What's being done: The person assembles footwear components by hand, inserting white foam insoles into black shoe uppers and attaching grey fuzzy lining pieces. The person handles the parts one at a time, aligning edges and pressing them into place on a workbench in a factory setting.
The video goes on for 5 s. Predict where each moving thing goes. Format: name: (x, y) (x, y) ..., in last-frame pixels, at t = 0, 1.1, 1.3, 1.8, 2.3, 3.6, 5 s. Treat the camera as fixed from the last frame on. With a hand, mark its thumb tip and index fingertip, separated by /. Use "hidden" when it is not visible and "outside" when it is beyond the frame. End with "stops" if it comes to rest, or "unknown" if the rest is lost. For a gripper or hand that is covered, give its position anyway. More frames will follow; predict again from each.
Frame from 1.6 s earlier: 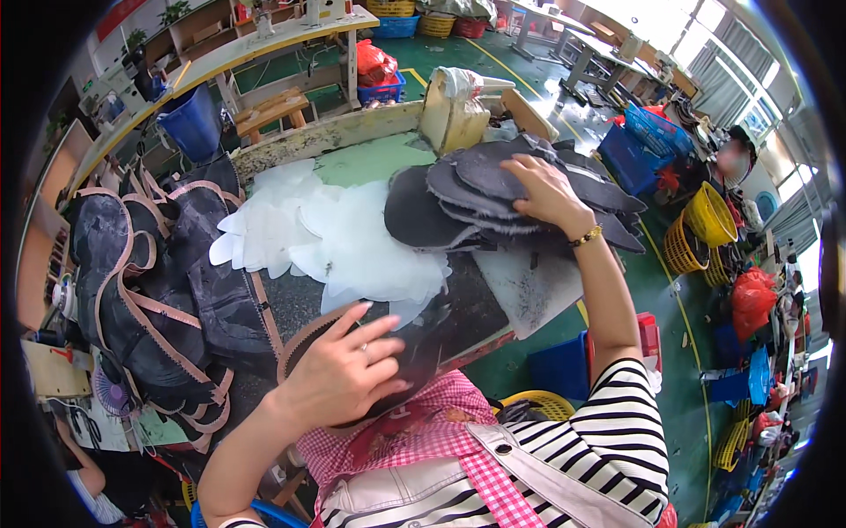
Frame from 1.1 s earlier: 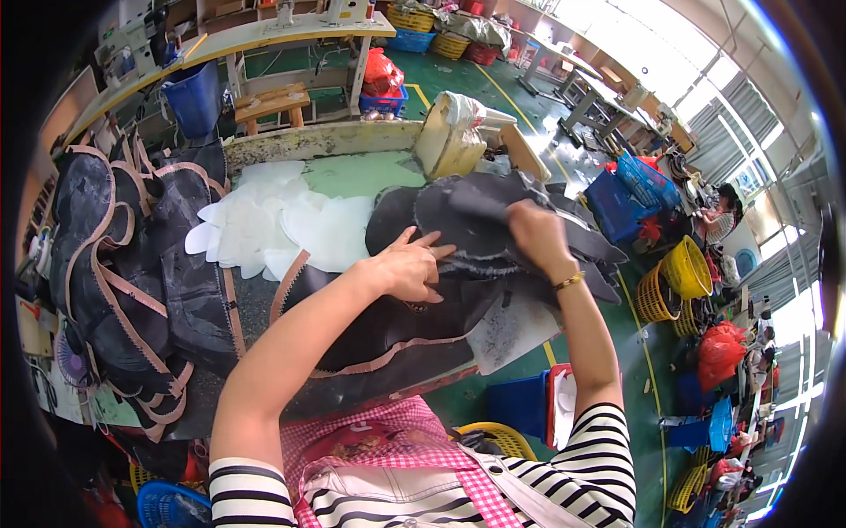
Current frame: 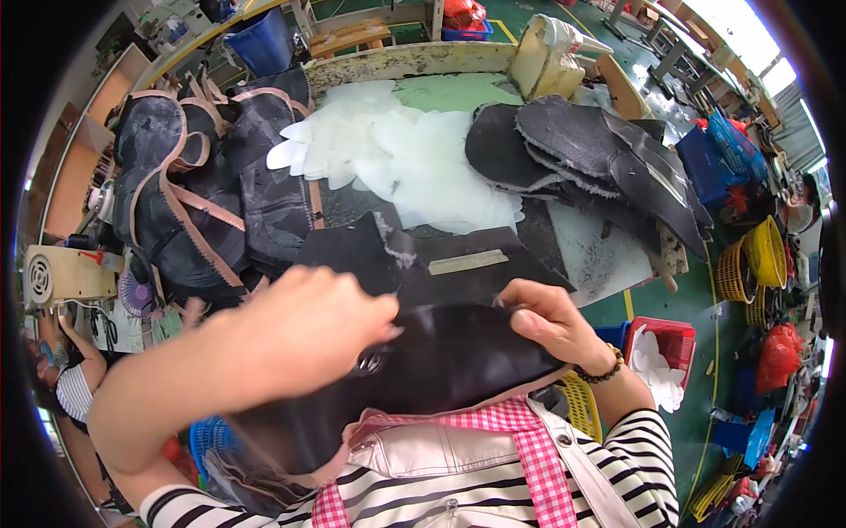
black shoe upper with tan trim: (410, 370) (413, 301) (406, 296) (432, 358) (429, 356) (389, 357) (368, 359)
grey and black fuzzy lining piece: (430, 264) (430, 264) (430, 264) (397, 271) (357, 281) (323, 234) (312, 263)
left hand: (384, 339)/(359, 328) (436, 258)/(418, 263) (438, 262)/(420, 256) (403, 357)/(382, 307) (398, 355)/(377, 334) (305, 318)/(367, 270) (330, 343)/(318, 348)
right hand: (503, 324)/(491, 315) (496, 245)/(524, 247) (489, 244)/(491, 200) (514, 333)/(472, 318) (533, 286)/(501, 287) (430, 331)/(431, 298) (414, 328)/(453, 286)

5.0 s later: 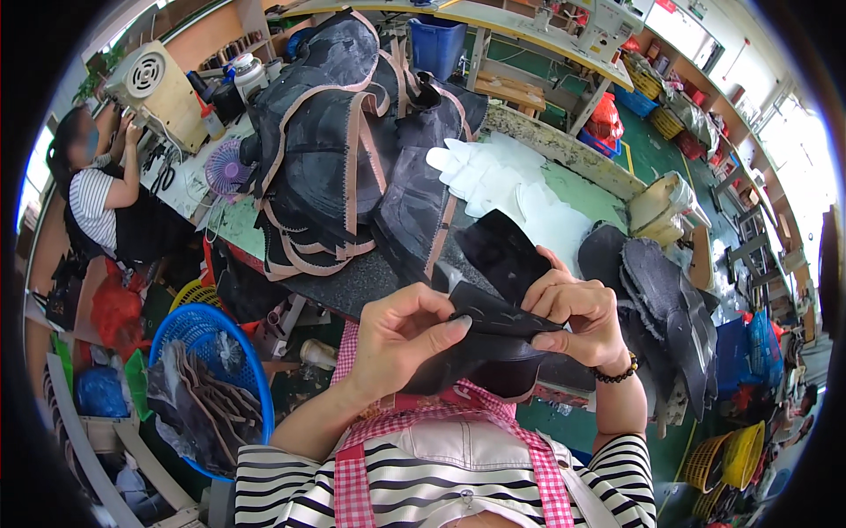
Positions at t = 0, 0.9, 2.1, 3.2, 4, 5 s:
black shoe upper with tan trim: (482, 354) (481, 383) (426, 325) (418, 334) (469, 323) (470, 332)
grey and black fuzzy lining piece: (500, 261) (465, 340) (482, 267) (464, 275) (432, 278) (439, 319)
left hand: (465, 326)/(450, 324) (453, 377)/(453, 357) (394, 309)/(412, 295) (401, 286)/(383, 283) (397, 331)/(399, 300) (408, 355)/(413, 337)
right hand: (528, 348)/(566, 334) (487, 376)/(522, 361) (482, 319)/(469, 290) (482, 332)/(453, 316) (463, 268)/(460, 229) (448, 312)/(429, 298)

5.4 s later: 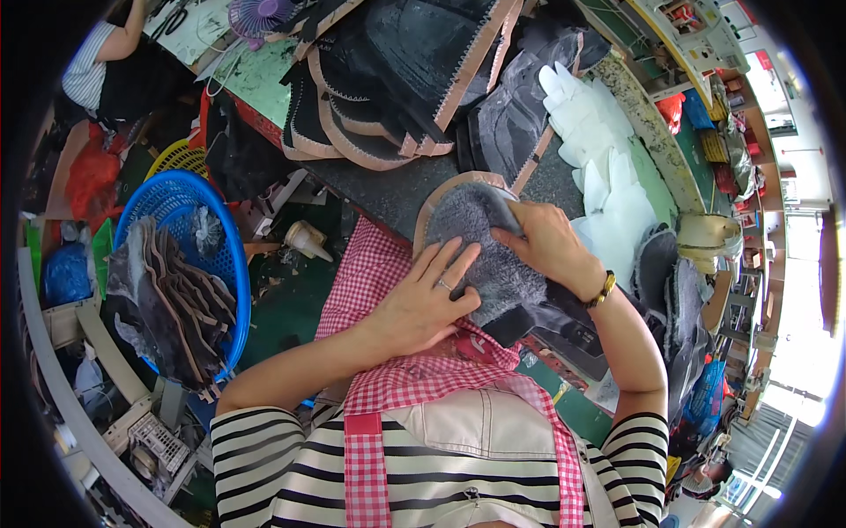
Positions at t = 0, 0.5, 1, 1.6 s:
black shoe upper with tan trim: (549, 314) (551, 316) (507, 351) (524, 310)
grey and black fuzzy lining piece: (492, 257) (480, 269) (476, 310) (488, 337)
left hand: (458, 325)/(471, 291) (469, 206)/(453, 171) (447, 275)/(442, 257) (467, 317)/(475, 278)
right hand: (502, 232)/(503, 217) (484, 232)/(518, 227) (496, 288)/(518, 283) (501, 313)/(504, 295)

